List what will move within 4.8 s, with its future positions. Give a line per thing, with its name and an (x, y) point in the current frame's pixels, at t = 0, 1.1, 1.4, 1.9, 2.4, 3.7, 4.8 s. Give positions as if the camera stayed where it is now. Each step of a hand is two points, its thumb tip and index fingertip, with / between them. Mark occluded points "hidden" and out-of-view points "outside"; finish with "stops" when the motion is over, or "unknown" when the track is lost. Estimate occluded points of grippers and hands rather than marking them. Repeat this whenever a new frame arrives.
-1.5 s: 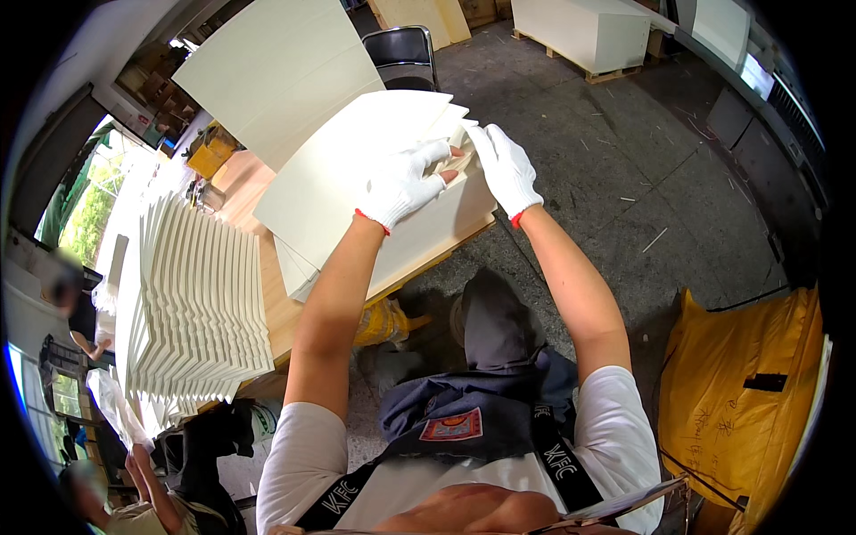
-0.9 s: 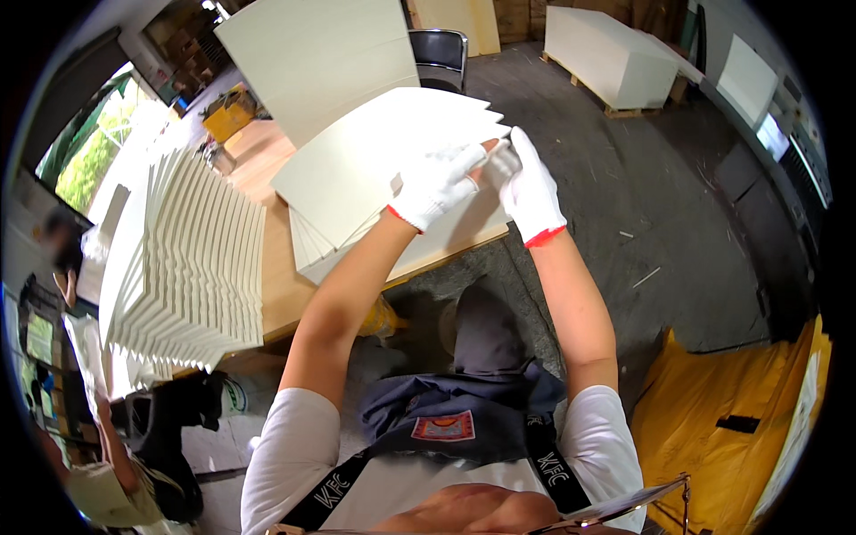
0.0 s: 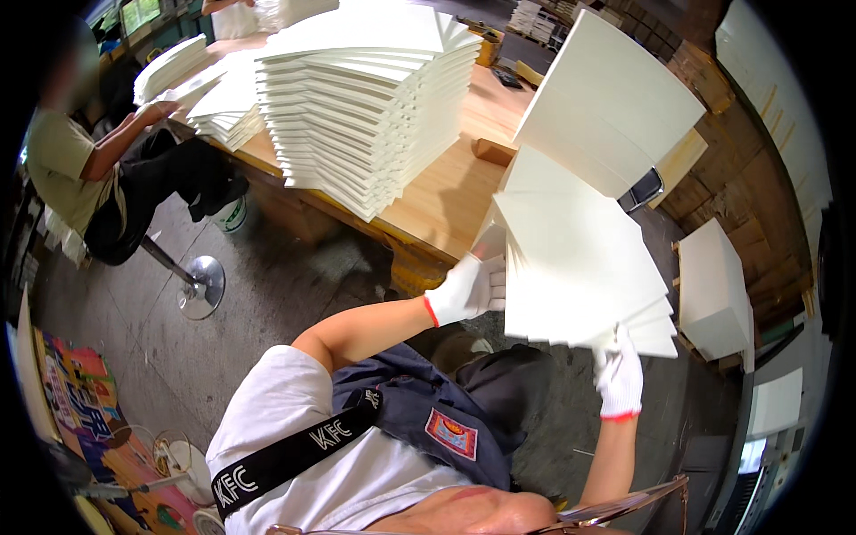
fanned bundle of white paper sheets: (578, 261) outside (380, 23) (385, 23) (435, 10) stops
left hand: (493, 246)/(517, 254) outside (333, 22)/(336, 21) (341, 15)/(345, 18) (361, 118)/(357, 91) (588, 289)/(606, 268) (572, 317)/(588, 298)
right hand: (623, 325)/(613, 317) (442, 0)/(433, 14) (436, 21)/(426, 27) (449, 26)/(435, 24) (499, 141)/(469, 146) (633, 316)/(636, 315) (590, 299)/(611, 270)

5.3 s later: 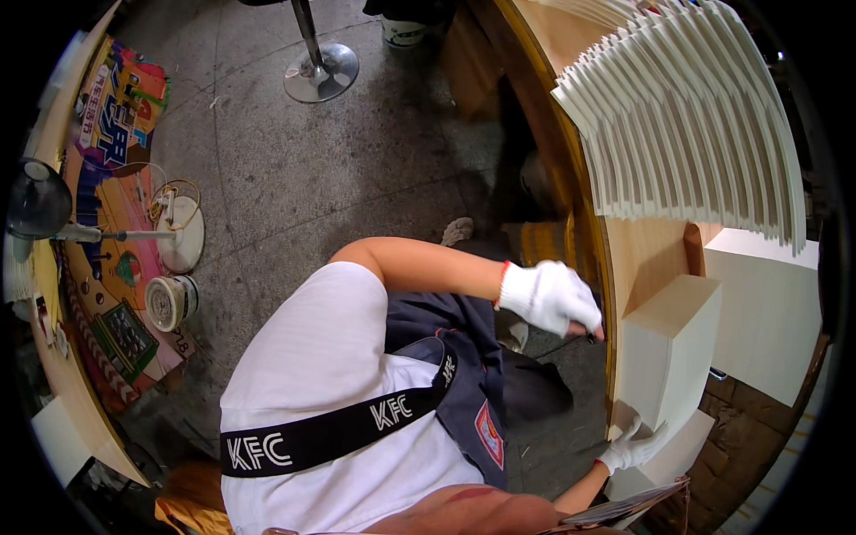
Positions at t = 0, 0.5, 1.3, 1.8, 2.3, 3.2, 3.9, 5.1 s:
left hand: (581, 330)/(592, 334) (565, 2)/outside outside outside outside outside (560, 6)/outside (534, 35)/(532, 23)

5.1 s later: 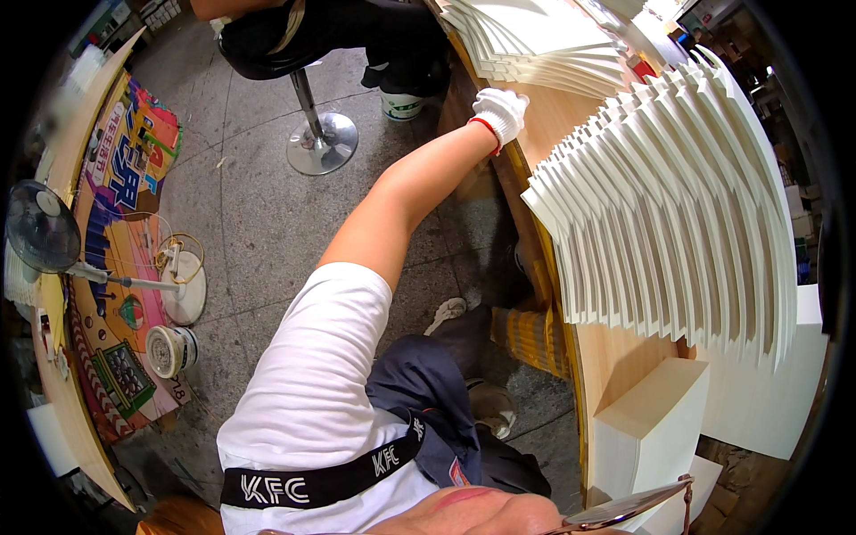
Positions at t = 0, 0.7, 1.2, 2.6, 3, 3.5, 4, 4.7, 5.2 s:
thin bundle of white paper sheets: hidden hidden hidden hidden hidden hidden (348, 41) (682, 530) (657, 485)
left hand: (516, 117)/(515, 103) (521, 117)/(528, 81) (517, 118)/(515, 98) (520, 70)/(513, 61) (517, 47)/(510, 38) outside unknown

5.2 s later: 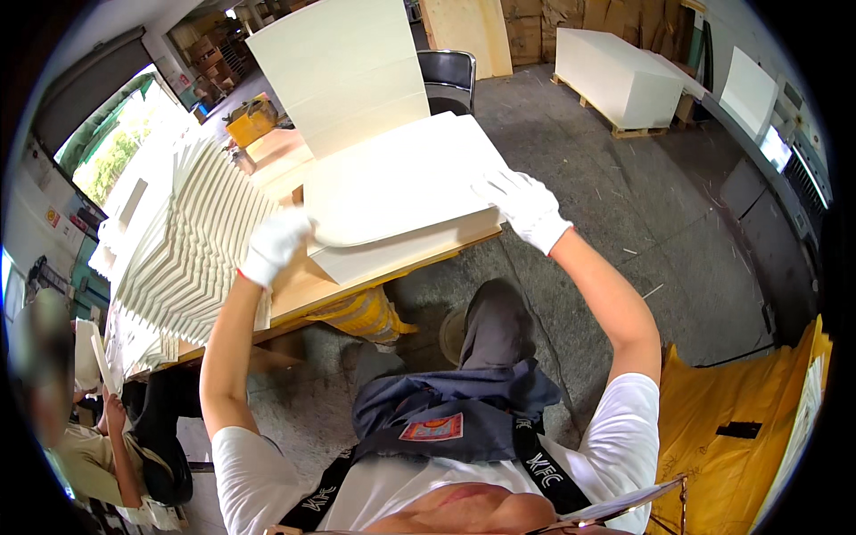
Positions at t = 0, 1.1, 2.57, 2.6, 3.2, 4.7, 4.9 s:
left hand: (298, 227)/(306, 212) (460, 184)/(477, 172) (473, 200)/(473, 179) (473, 200)/(473, 180) (468, 185)/(477, 176) (461, 178)/(473, 176) (468, 184)/(471, 179)
right hand: (494, 200)/(484, 177) (497, 153)/(509, 173) (509, 158)/(513, 184) (510, 158)/(513, 184) (507, 160)/(515, 183) (503, 149)/(501, 170) (505, 149)/(503, 170)

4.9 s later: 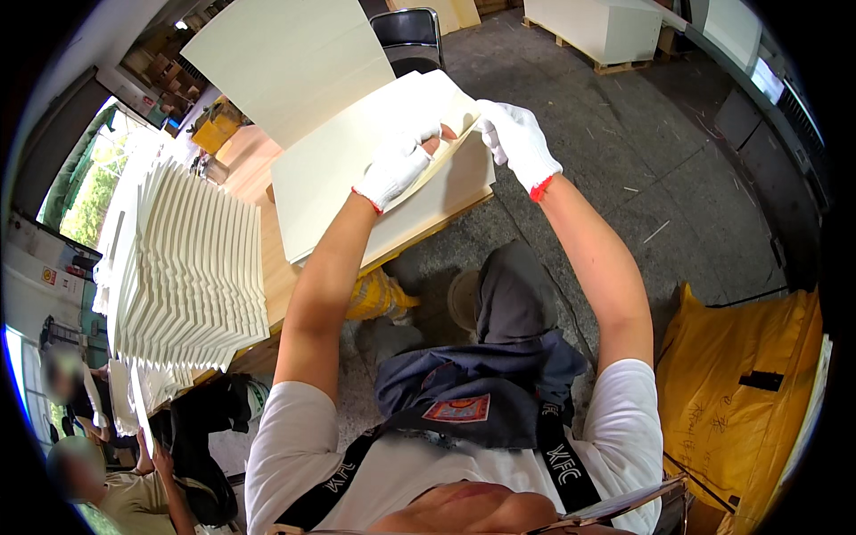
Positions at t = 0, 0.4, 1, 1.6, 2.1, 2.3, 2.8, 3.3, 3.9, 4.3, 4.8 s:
thin bundle of white paper sheets: (364, 156) (370, 156) (407, 138) (278, 401) (211, 443) (215, 430) (172, 384) (180, 357) hidden hidden hidden
left hand: (443, 146)/(446, 139) (470, 197)/(472, 160) (282, 277)/(329, 255) (306, 483)/(306, 468) (250, 476)/(246, 468) (219, 459)/(216, 451) (170, 406)/(165, 400) (190, 407)/(191, 391) (319, 328)/(324, 319) (357, 103)/(344, 93) (351, 103)/(341, 115)
right hand: (479, 99)/(481, 124) (491, 117)/(485, 135) (562, 114)/(551, 94) (257, 376)/(231, 335) (265, 451)/(253, 445) (305, 420)/(295, 416) (359, 377)/(358, 371) (371, 373)/(371, 366) (415, 259)/(419, 260) (497, 141)/(509, 132) (490, 143)/(505, 139)

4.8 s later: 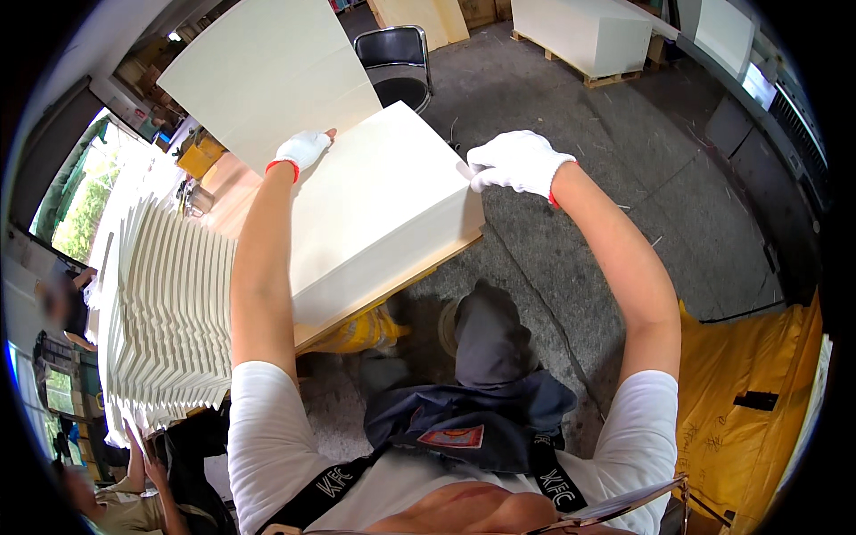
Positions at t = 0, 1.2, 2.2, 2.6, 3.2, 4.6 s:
small batch of white paper sheets: (372, 190) (342, 194) (338, 193) stops
left hand: (332, 134)/(323, 146) (414, 181)/(423, 159) (423, 188)/(424, 165) (416, 178)/(425, 162) (414, 177)/(425, 165) (426, 174)/(426, 155)
right hand: (479, 186)/(495, 180) (444, 133)/(453, 155) (453, 137)/(454, 153) (452, 139)/(455, 152) (452, 140)/(456, 154) (450, 171)/(472, 161)

